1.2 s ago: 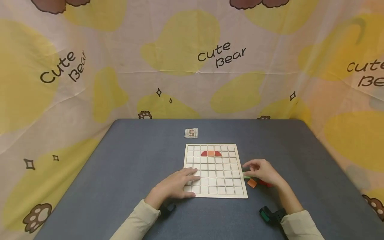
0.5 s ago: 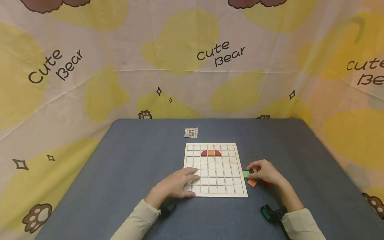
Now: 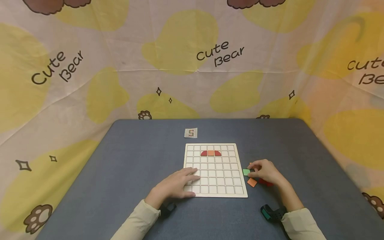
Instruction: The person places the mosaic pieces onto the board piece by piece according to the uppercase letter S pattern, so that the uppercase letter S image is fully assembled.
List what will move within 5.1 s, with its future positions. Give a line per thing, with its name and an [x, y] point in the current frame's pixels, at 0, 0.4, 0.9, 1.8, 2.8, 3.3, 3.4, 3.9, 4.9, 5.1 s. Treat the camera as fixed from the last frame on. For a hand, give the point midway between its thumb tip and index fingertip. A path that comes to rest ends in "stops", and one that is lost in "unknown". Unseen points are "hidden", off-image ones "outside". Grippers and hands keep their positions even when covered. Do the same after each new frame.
light green square tile: [247, 172] [246, 173] [246, 171] [239, 166] [224, 160] [215, 160] [214, 160] [209, 159] [203, 159] [204, 159]
right hand: [246, 174] [247, 175] [247, 174] [239, 168] [224, 163] [215, 162] [214, 162] [208, 160] [204, 161] [204, 161]

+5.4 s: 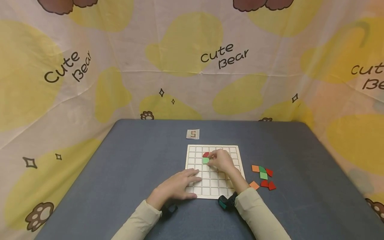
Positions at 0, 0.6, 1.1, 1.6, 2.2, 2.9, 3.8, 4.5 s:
right hand: [205, 162] [205, 162] [207, 162] [211, 164] [219, 167] [233, 170] [247, 169] [259, 169]

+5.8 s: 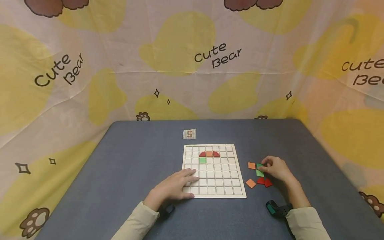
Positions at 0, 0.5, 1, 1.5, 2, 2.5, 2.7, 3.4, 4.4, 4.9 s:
dark green quarter-circle tile: [260, 166] [260, 166] [258, 167] [258, 167] [258, 166] [254, 165] [252, 164] [242, 162] [230, 166] [224, 168]
right hand: [258, 167] [257, 167] [258, 169] [259, 170] [260, 169] [255, 167] [253, 167] [243, 165] [232, 169] [225, 171]

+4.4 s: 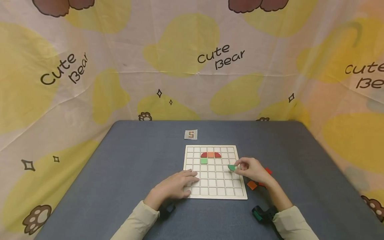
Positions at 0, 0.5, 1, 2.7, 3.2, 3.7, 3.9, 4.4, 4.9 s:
dark green quarter-circle tile: [232, 167] [226, 169] [219, 170] [207, 168] stops
right hand: [233, 170] [226, 172] [220, 172] [207, 169] stops

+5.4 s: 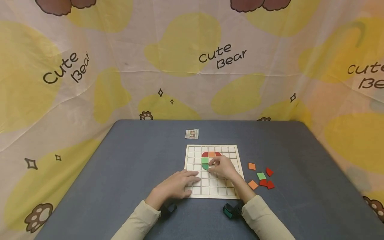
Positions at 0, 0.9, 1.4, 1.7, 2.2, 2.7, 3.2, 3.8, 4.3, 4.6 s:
right hand: [207, 169] [219, 167] [228, 168] [231, 168] [239, 165] [248, 165] [252, 167] stops

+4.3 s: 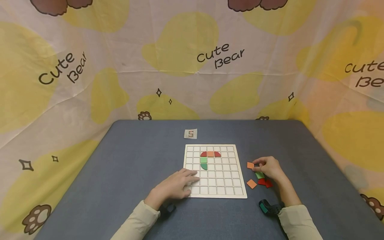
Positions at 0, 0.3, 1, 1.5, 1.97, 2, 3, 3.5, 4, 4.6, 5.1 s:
orange square tile: [251, 165] [250, 165] [243, 164] [236, 164] [232, 164] [231, 164] [219, 165] [215, 166] [212, 166] stops
right hand: [252, 168] [251, 168] [243, 166] [236, 166] [231, 166] [231, 166] [220, 166] [215, 167] [213, 168] stops

